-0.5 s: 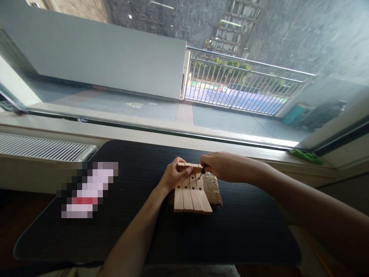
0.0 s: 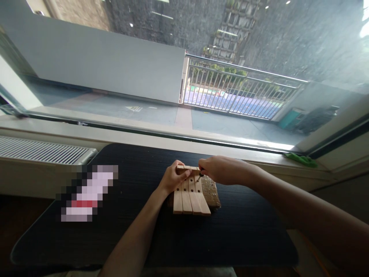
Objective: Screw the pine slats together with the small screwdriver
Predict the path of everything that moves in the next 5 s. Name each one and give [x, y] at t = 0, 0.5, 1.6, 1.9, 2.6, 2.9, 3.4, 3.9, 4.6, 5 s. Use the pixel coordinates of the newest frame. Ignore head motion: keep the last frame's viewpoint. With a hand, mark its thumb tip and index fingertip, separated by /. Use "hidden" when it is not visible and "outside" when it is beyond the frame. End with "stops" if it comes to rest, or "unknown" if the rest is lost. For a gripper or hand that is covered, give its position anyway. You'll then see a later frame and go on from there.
right hand: [205, 170]/[203, 176] [202, 170]/[203, 175] [205, 172]/[204, 172] [202, 170]/[203, 170] [200, 170]/[204, 168] [198, 172]/[206, 169] [204, 174]/[204, 168] [209, 172]/[205, 178] [201, 171]/[201, 172] [198, 172]/[203, 173]

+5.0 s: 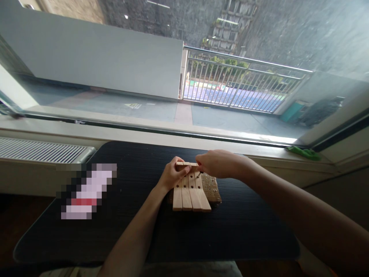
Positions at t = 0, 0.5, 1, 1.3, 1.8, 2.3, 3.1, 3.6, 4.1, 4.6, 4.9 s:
right hand: [198, 168]/[202, 169] [200, 174]/[197, 167] [205, 168]/[202, 172] [203, 169]/[201, 169] [197, 168]/[201, 168] [197, 165]/[199, 161] [206, 169]/[199, 169] [203, 168]/[204, 166] [202, 169]/[208, 169] [208, 167]/[202, 167] [208, 168]/[203, 171]

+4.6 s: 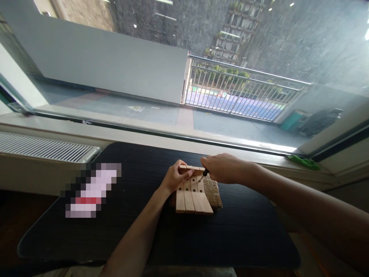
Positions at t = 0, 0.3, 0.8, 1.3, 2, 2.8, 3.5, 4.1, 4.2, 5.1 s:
right hand: [211, 171]/[205, 171] [211, 172]/[206, 175] [208, 172]/[202, 172] [209, 174]/[208, 173] [204, 173]/[211, 176] [211, 170]/[208, 176] [208, 172]/[209, 170] [204, 170]/[211, 171] [205, 171]/[210, 170] [204, 175]/[205, 177]

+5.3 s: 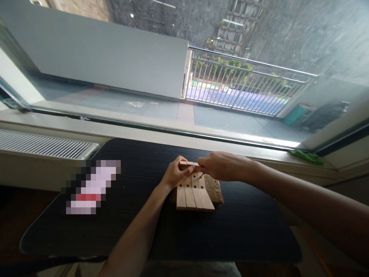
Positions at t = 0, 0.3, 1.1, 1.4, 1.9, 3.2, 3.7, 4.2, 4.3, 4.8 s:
small black-handled screwdriver: [204, 172] [203, 173] [204, 173] [204, 173] [204, 172] [205, 170] [206, 173] [209, 177] [209, 178] [207, 180]
right hand: [203, 168]/[206, 171] [202, 167]/[205, 170] [203, 168]/[207, 171] [201, 166]/[208, 171] [200, 166]/[206, 166] [201, 169]/[206, 172] [203, 162]/[208, 168] [207, 172]/[212, 177] [206, 174]/[211, 178] [204, 172]/[206, 175]

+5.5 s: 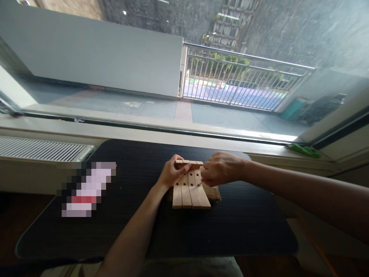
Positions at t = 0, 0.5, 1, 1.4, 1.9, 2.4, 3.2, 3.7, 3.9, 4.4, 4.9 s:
small black-handled screwdriver: [202, 181] [201, 181] [202, 180] [202, 180] [205, 179] [206, 179] [200, 173] [199, 176] [197, 177] stops
left hand: [190, 166]/[183, 164] [189, 166]/[183, 164] [189, 166]/[183, 164] [190, 166]/[183, 164] [190, 166]/[183, 164] [190, 166]/[183, 164] [190, 166]/[183, 164] [190, 166]/[183, 165] [189, 166]/[183, 165] [185, 161]/[184, 163] [173, 151]/[180, 162]
right hand: [201, 179]/[209, 178] [201, 175]/[204, 178] [201, 172]/[203, 175] [200, 168]/[204, 172] [210, 180]/[200, 174] [208, 179]/[199, 174] [204, 172]/[202, 174] [202, 176]/[198, 177] [203, 177]/[195, 177] [198, 178]/[192, 178] [197, 178]/[187, 174]

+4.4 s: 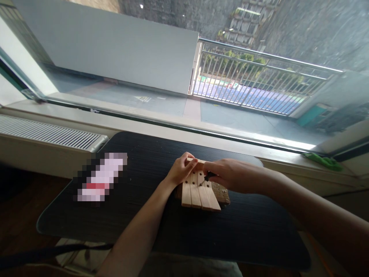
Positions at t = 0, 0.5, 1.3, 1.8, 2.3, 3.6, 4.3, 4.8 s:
small black-handled screwdriver: [208, 177] [207, 178] [206, 179] [206, 179] [206, 178] [209, 176] [210, 167] [208, 167]
left hand: [197, 160]/[194, 162] [185, 149]/[190, 160] [185, 151]/[189, 161] stops
right hand: [210, 179]/[204, 177] [209, 178]/[198, 173] [206, 175]/[206, 176] [205, 173]/[208, 175] [206, 171]/[211, 174] [209, 172]/[210, 172] [213, 163]/[211, 165] [213, 167]/[210, 170]

